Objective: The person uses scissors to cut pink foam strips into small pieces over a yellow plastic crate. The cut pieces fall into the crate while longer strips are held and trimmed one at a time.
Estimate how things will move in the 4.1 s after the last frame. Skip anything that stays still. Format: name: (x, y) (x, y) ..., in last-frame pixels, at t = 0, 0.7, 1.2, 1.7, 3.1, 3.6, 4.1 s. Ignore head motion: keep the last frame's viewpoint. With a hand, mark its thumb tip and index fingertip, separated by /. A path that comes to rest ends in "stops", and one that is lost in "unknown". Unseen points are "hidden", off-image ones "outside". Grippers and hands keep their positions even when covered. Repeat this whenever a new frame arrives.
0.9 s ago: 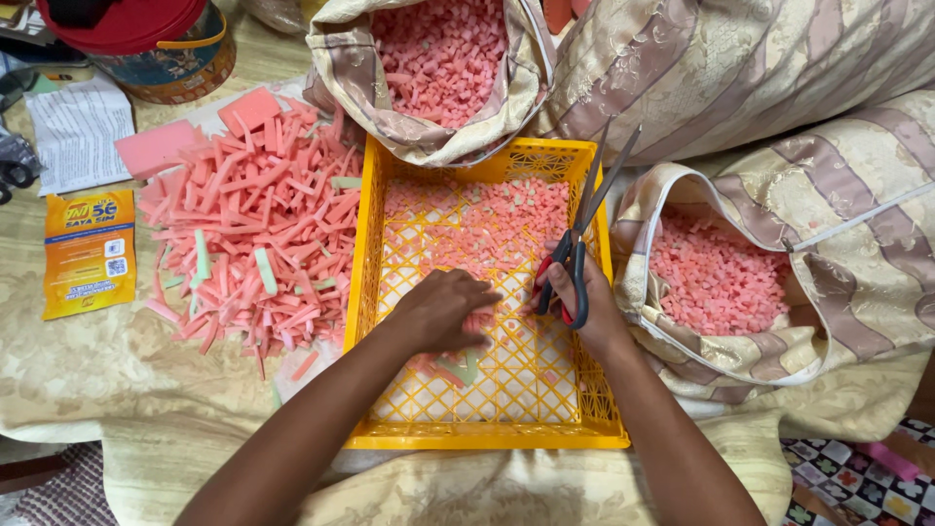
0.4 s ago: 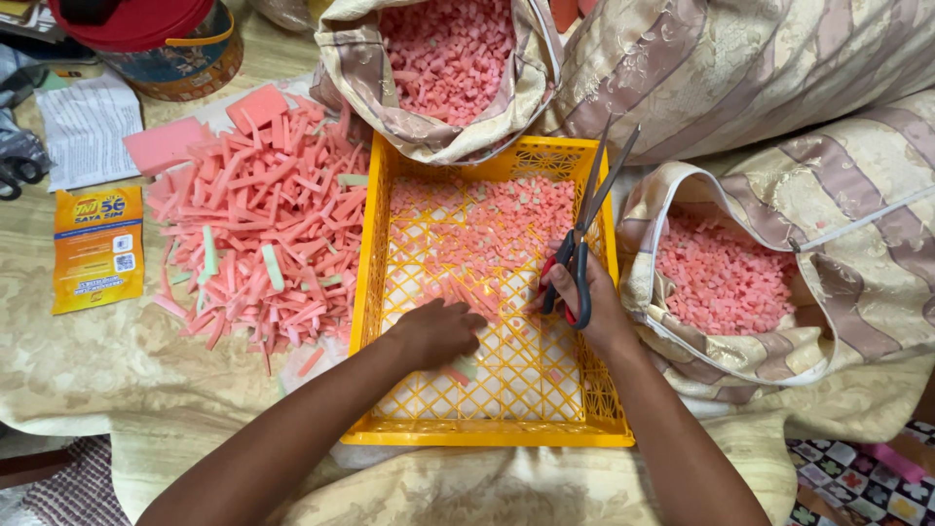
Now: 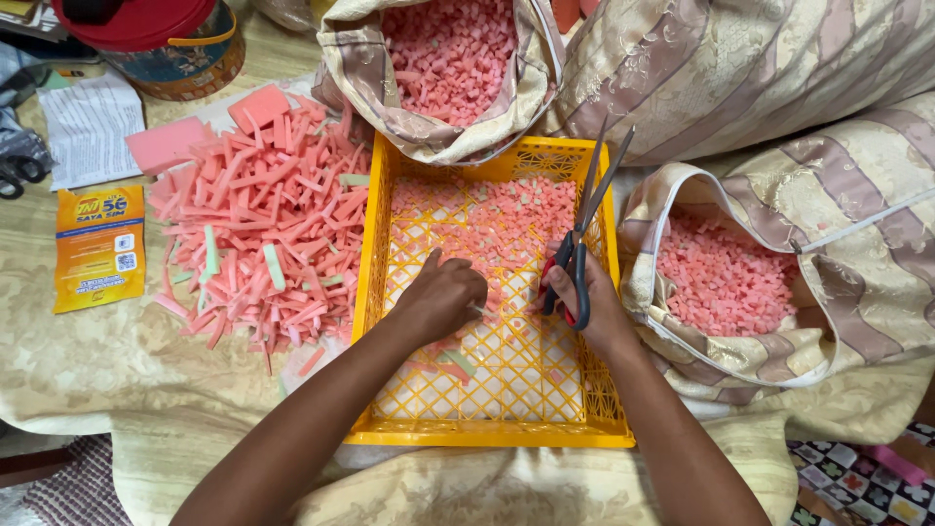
scissors with dark and red handles: (579, 235) (574, 238) (571, 239) (565, 239) (519, 250) stops
pale green foam strip: (479, 310) (481, 293) (475, 259) (492, 219) (501, 205) stops
left hand: (474, 320)/(476, 303) (486, 298)/(475, 290) (478, 264)/(481, 253) (479, 218)/(482, 213) (489, 208)/(493, 210) (489, 208)/(495, 209) (489, 200)/(498, 199)
right hand: (553, 268)/(547, 251) (556, 268)/(544, 257) (552, 272)/(542, 258) (545, 275)/(538, 255) (508, 305)/(513, 295) (511, 305)/(510, 282) (507, 307)/(511, 296)

